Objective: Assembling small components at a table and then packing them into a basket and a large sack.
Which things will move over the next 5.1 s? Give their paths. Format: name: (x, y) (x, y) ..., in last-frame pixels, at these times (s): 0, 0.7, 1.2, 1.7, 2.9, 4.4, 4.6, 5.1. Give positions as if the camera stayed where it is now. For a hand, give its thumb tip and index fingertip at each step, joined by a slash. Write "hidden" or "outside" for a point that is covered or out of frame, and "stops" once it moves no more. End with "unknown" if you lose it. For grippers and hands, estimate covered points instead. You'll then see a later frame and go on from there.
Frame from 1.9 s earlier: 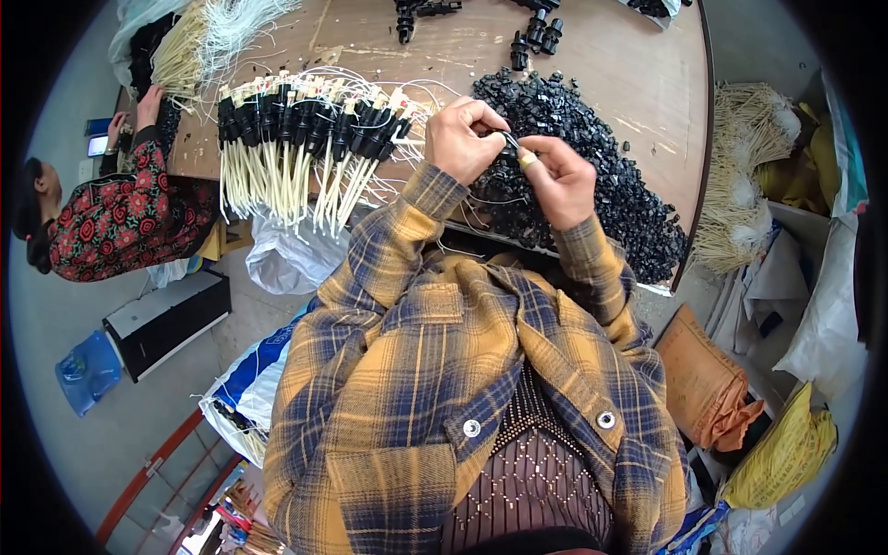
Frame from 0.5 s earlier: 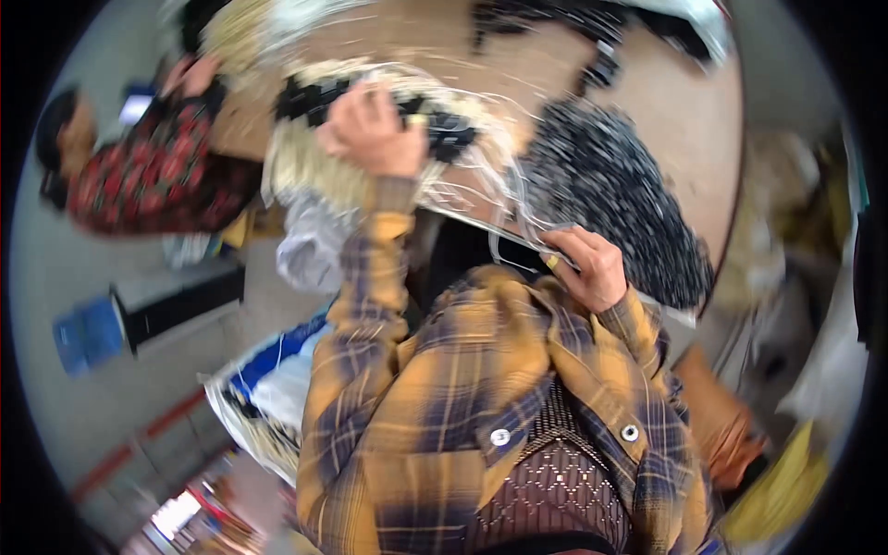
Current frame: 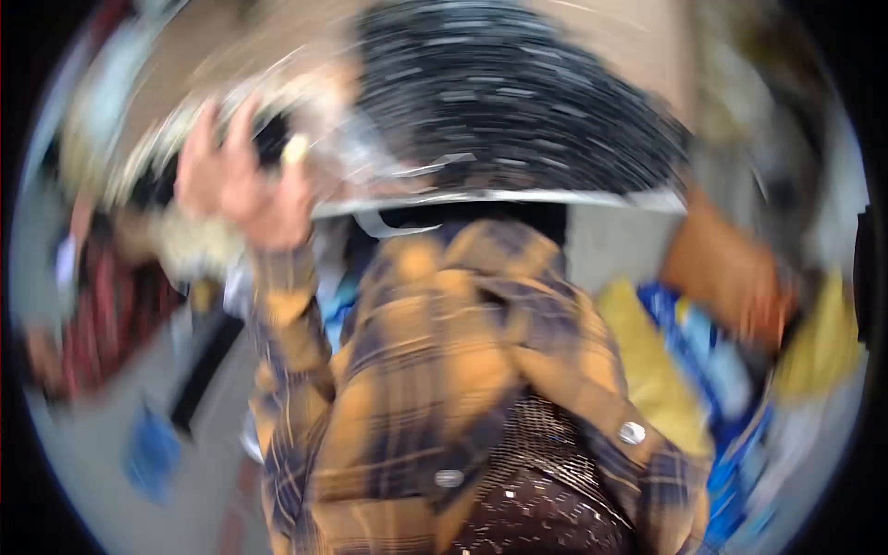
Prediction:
white and blue woven sack: (333, 308) (304, 304) (315, 311) (347, 335) (327, 428) (329, 444) (336, 420) (337, 403)
left hand: (290, 140)/(254, 96) (293, 202)/(279, 216) (265, 225)/(264, 230) (294, 355)/(295, 359) (363, 430)/(353, 432) (372, 432)/(369, 425) (375, 425)/(371, 423) (371, 420)/(373, 414)
right hand: (614, 277)/(620, 280) (618, 213)/(625, 222) (560, 216)/(570, 217) (606, 338)/(609, 320) (298, 389)/(266, 374) (302, 432)/(280, 424) (279, 368)/(248, 351) (292, 348)/(288, 328)

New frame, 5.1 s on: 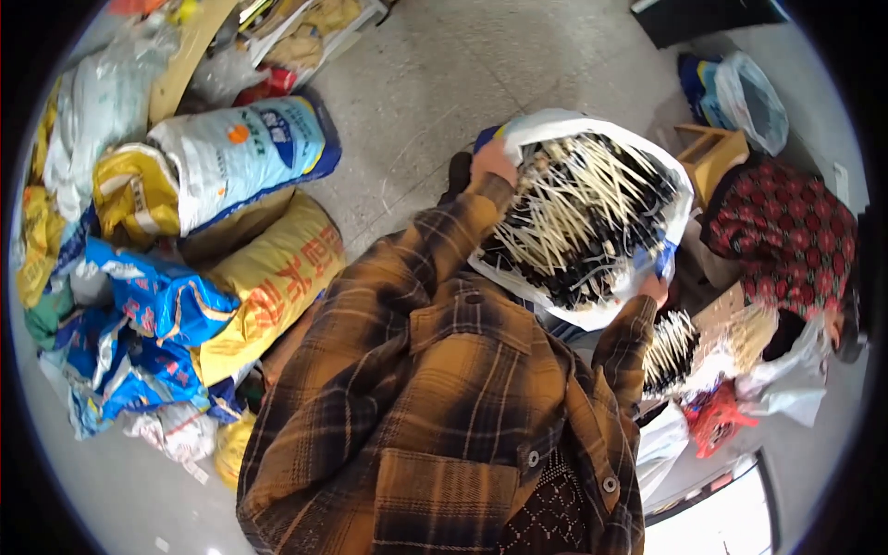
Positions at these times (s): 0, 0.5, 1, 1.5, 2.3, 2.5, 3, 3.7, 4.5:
white and blue woven sack: (583, 219) (576, 215) (580, 240) (557, 212) (555, 196) (575, 194) (552, 234) stops
bundle of black and cream stick assemblies: (670, 352) (670, 352) (670, 352) (670, 352) (670, 352) (670, 352) (670, 352) (679, 351) (712, 396)
left hand: (505, 152)/(503, 148) (508, 176)/(504, 173) (516, 169)/(512, 170) (496, 149)/(483, 156) (515, 117)/(494, 120) (522, 114)/(497, 109) (688, 315)/(711, 304) (675, 328)/(701, 319) (698, 380)/(713, 366)
right hand: (637, 272)/(640, 274) (624, 356)/(617, 354) (665, 276)/(650, 276) (645, 279)/(634, 282) (632, 289)/(631, 293) (609, 319)/(608, 318) (628, 365)/(617, 358) (675, 349)/(666, 346) (694, 395)/(699, 392)

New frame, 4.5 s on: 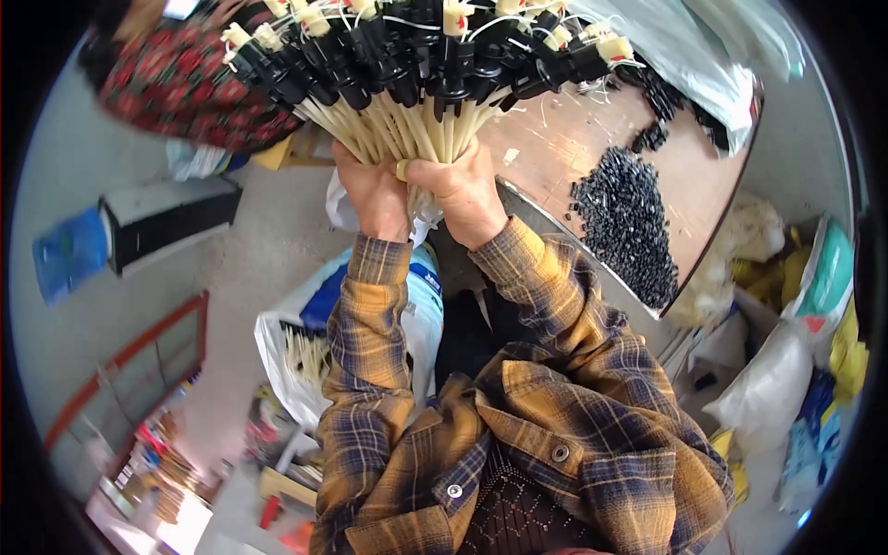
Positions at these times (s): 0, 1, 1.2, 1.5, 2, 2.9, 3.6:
white and blue woven sack: (312, 333) (312, 333) (312, 333) (312, 333) (312, 333) (388, 318) (398, 329)
bundle of black and cream stick assemblies: (423, 76) (396, 390) (397, 409) (388, 410) (381, 412) (368, 425) (368, 425)
left hand: (413, 162)/(374, 143) (463, 376)/(450, 368) (467, 412)/(453, 402) (425, 418)/(394, 415) (427, 417)/(401, 413) (424, 418)/(409, 419) (414, 431)/(411, 428)
right hand: (423, 192)/(421, 158) (404, 370)/(392, 355) (379, 388)/(351, 355) (358, 400)/(330, 379) (355, 406)/(326, 406) (297, 405)/(287, 392) (391, 425)/(380, 428)

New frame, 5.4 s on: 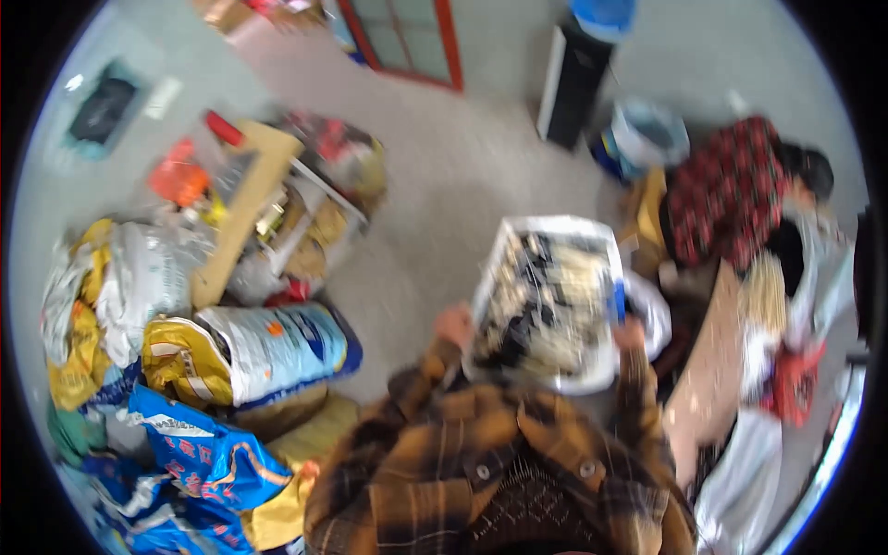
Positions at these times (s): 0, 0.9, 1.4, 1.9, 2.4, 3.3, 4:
white and blue woven sack: (547, 302) (547, 304) (547, 313) (530, 320) (551, 319) (467, 99) (364, 30)
bundle of black and cream stick assemblies: (547, 302) (539, 292) (537, 291) (534, 315) (533, 326) (419, 59) (332, 5)
left hand: (475, 329)/(468, 320) (461, 294)/(460, 293) (470, 301)/(469, 303) (441, 327)/(434, 330) (438, 334)/(438, 338) (360, 86)/(366, 90) (292, 32)/(295, 33)
right hand: (625, 343)/(622, 328) (609, 292)/(611, 303) (597, 288)/(605, 292) (620, 288)/(617, 285) (630, 331)/(626, 322) (505, 57)/(503, 66) outside

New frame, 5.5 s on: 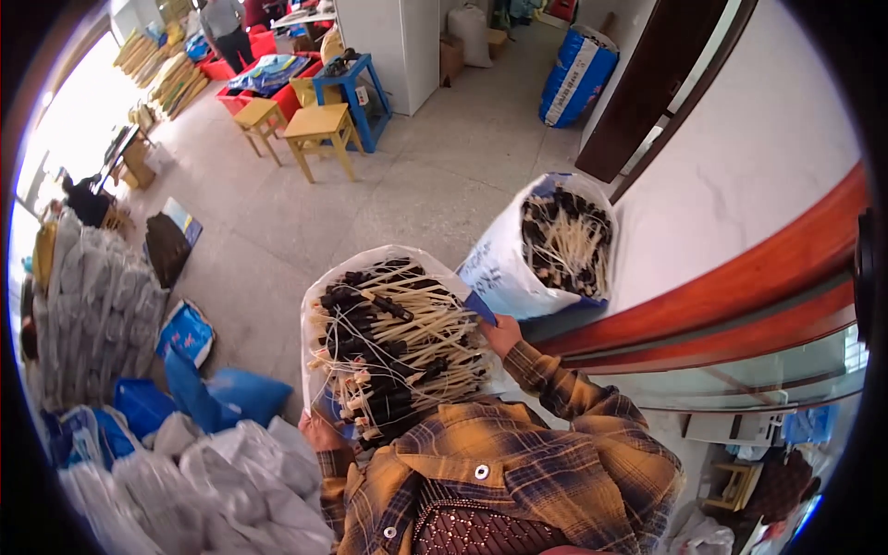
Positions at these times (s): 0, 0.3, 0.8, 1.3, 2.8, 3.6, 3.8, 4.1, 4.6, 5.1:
white and blue woven sack: (395, 340) (372, 249) (418, 119) (472, 65) (599, 55) stops
bundle of black and cream stick assemblies: (395, 344) (365, 245) (413, 109) (466, 54) (600, 45) (603, 36) (603, 36) (603, 36) hidden hidden
left hand: (323, 408)/(329, 403) (286, 271)/(292, 274) (352, 109)/(353, 118) (439, 47)/(437, 53) (588, 39)/(584, 41) (588, 23)/(595, 25) (583, 22)/(590, 24) (582, 29)/(587, 32) (576, 62)/(577, 65) (629, 150)/(628, 153)
right hand: (482, 323)/(485, 330) (454, 264)/(459, 276) (464, 147)/(461, 154) (498, 81)/(495, 87) (615, 66)/(611, 70) (546, 57)/(546, 62) (520, 51)/(517, 54) (530, 58)/(525, 61) (509, 70)/(503, 72) (499, 94)/(490, 95)

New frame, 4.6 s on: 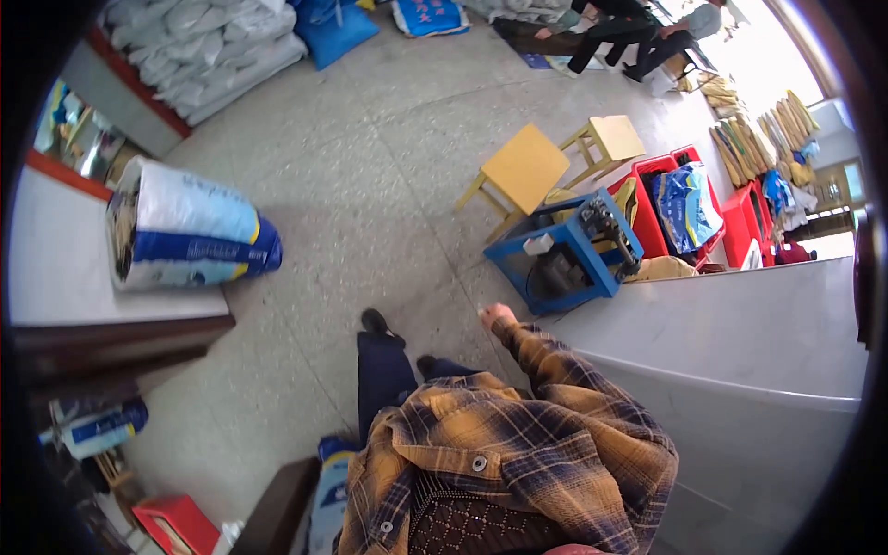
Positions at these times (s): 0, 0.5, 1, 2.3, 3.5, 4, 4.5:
left hand: (363, 438)/(358, 429) (254, 220)/(257, 218) (213, 138)/(216, 135) (102, 248)/(105, 248) (58, 234)/(59, 243) (53, 235)/(53, 249) (52, 237)/(52, 250)
right hand: (478, 310)/(485, 316) (468, 185)/(476, 188) (350, 74)/(353, 72) (85, 175)/(90, 173) (64, 211)/(65, 209) (77, 254)/(77, 256) (73, 247)/(74, 247)

